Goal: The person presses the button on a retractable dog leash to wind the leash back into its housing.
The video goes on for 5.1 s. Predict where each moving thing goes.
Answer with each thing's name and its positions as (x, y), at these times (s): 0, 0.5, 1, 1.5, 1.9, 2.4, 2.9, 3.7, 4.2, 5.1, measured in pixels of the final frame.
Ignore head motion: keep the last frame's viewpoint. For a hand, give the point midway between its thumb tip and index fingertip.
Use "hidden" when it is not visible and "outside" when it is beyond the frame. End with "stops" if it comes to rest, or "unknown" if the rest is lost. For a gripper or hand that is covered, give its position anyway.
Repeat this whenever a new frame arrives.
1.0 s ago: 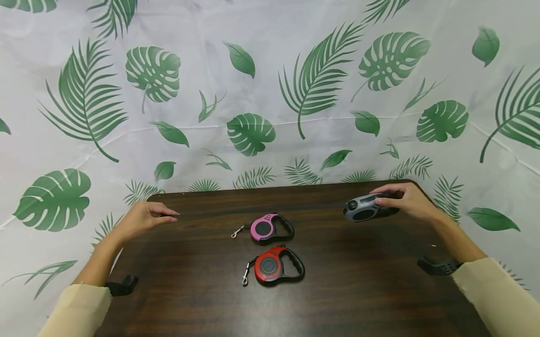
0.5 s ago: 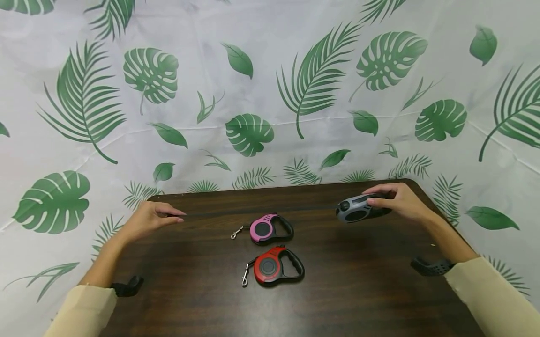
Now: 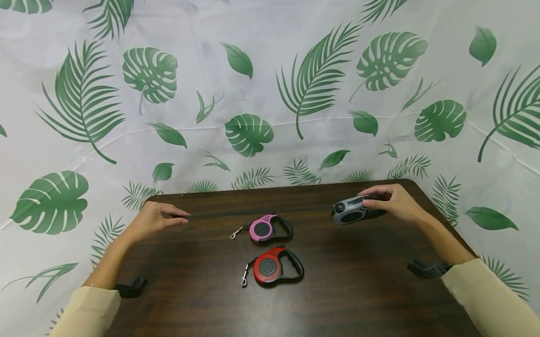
gray retractable dog leash: (356, 210) (349, 212) (343, 212) (335, 214) (330, 214) (322, 216) (316, 218) (305, 221) (299, 223) (290, 226)
left hand: (190, 219) (195, 219) (201, 220) (210, 222) (215, 222) (223, 222) (230, 223) (239, 225) (249, 226) (261, 227)
right hand: (365, 199) (357, 201) (351, 201) (344, 203) (340, 204) (331, 205) (325, 207) (313, 211) (307, 211) (298, 215)

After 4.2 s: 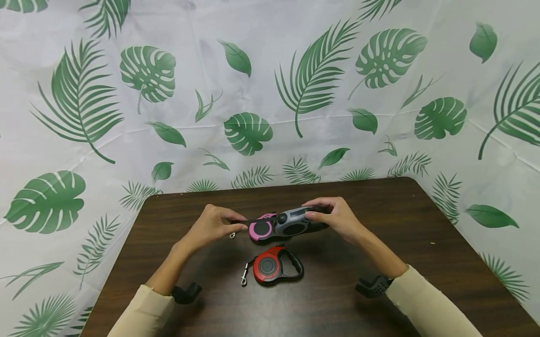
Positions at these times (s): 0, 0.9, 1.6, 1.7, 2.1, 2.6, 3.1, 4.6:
gray retractable dog leash: (298, 222) (289, 225) (286, 226) (286, 226) (288, 226) (292, 225) (306, 226) (327, 236)
left hand: (248, 225) (261, 226) (269, 226) (269, 226) (272, 227) (280, 227) (294, 225) (315, 232)
right hand: (307, 210) (297, 214) (294, 215) (294, 215) (296, 215) (299, 213) (313, 214) (331, 221)

